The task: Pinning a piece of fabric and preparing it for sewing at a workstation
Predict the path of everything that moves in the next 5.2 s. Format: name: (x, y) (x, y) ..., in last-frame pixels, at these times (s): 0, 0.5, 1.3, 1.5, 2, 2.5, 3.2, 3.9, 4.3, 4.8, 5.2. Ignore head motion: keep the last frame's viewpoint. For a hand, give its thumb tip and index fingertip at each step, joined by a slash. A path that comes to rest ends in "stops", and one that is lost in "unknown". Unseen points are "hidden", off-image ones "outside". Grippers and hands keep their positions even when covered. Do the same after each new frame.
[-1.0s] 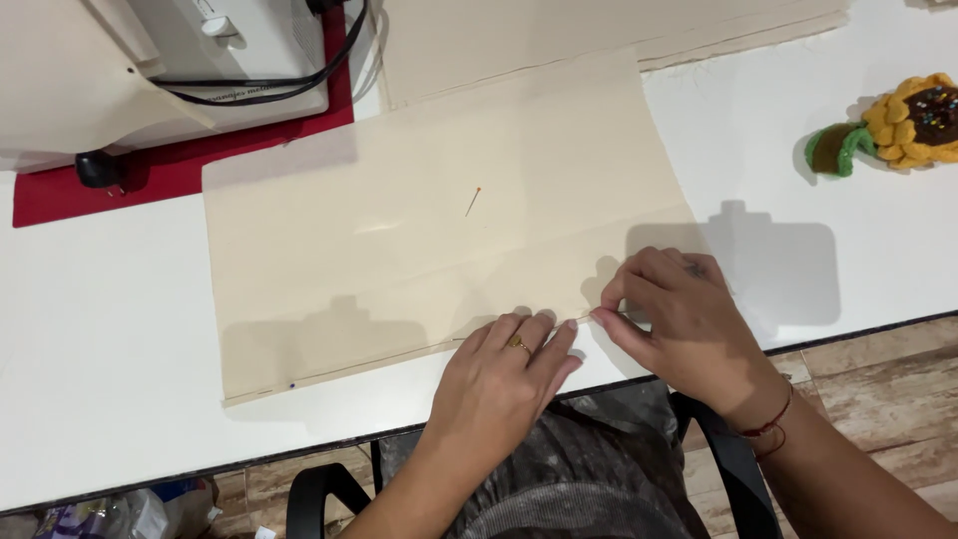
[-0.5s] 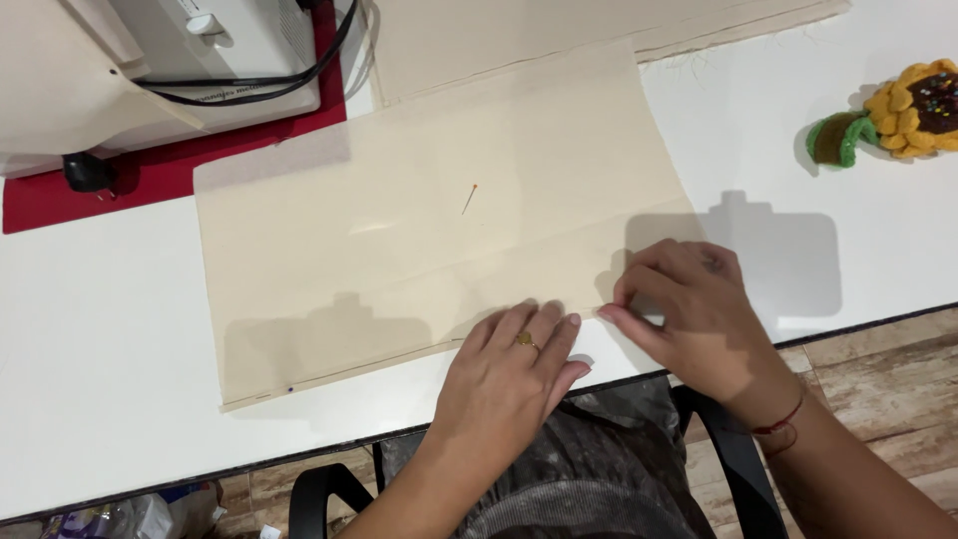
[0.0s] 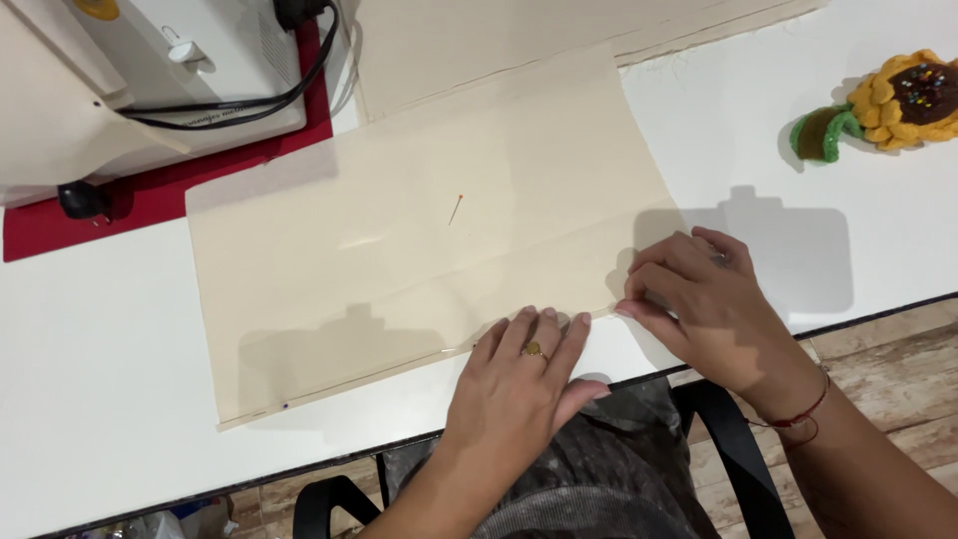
cream rectangular fabric piece with pinned hem: (433, 237) (437, 235) (446, 230) (443, 233) (449, 232) (454, 232) (454, 231) (428, 244) stops
left hand: (608, 385)/(579, 316) (640, 397)/(592, 312) (688, 413)/(636, 301) (691, 398)/(646, 300) (721, 390)/(672, 287) (729, 383)/(681, 285) (734, 377)/(695, 281) (555, 422)/(539, 387) (505, 379)/(502, 354) (489, 345)/(496, 329) (492, 340)/(494, 338)
right hand: (626, 307)/(637, 304) (655, 302)/(659, 295) (672, 297)/(683, 288) (685, 298)/(694, 289) (697, 286)/(713, 278) (713, 279)/(716, 275) (728, 309)/(714, 283) (622, 365)/(611, 343) (545, 363)/(529, 344) (521, 346)/(519, 332) (531, 339)/(537, 335)

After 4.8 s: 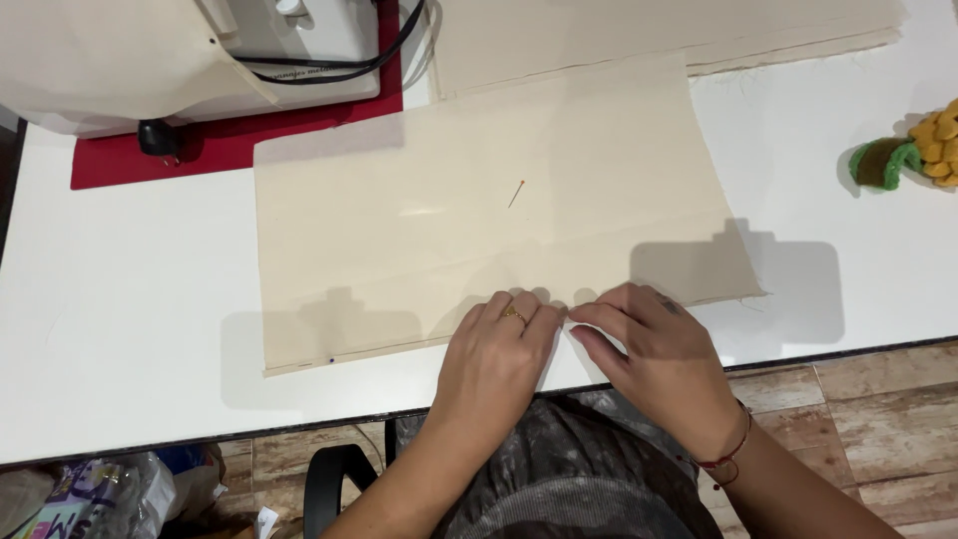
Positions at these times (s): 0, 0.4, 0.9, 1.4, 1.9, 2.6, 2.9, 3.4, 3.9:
left hand: (544, 322)/(555, 308) (548, 318)/(550, 317) (535, 354)/(556, 319) (579, 374)/(563, 316) (592, 374)/(565, 318) (600, 392)/(561, 320) (603, 390)/(572, 319) (628, 400)/(585, 320) (645, 396)/(611, 309)
right hand: (577, 327)/(577, 313) (580, 324)/(586, 321) (573, 317)/(587, 315) (590, 313)/(600, 311) (591, 307)/(604, 312) (597, 321)/(605, 314) (599, 313)/(608, 318) (627, 313)/(634, 310) (646, 309)/(655, 306)

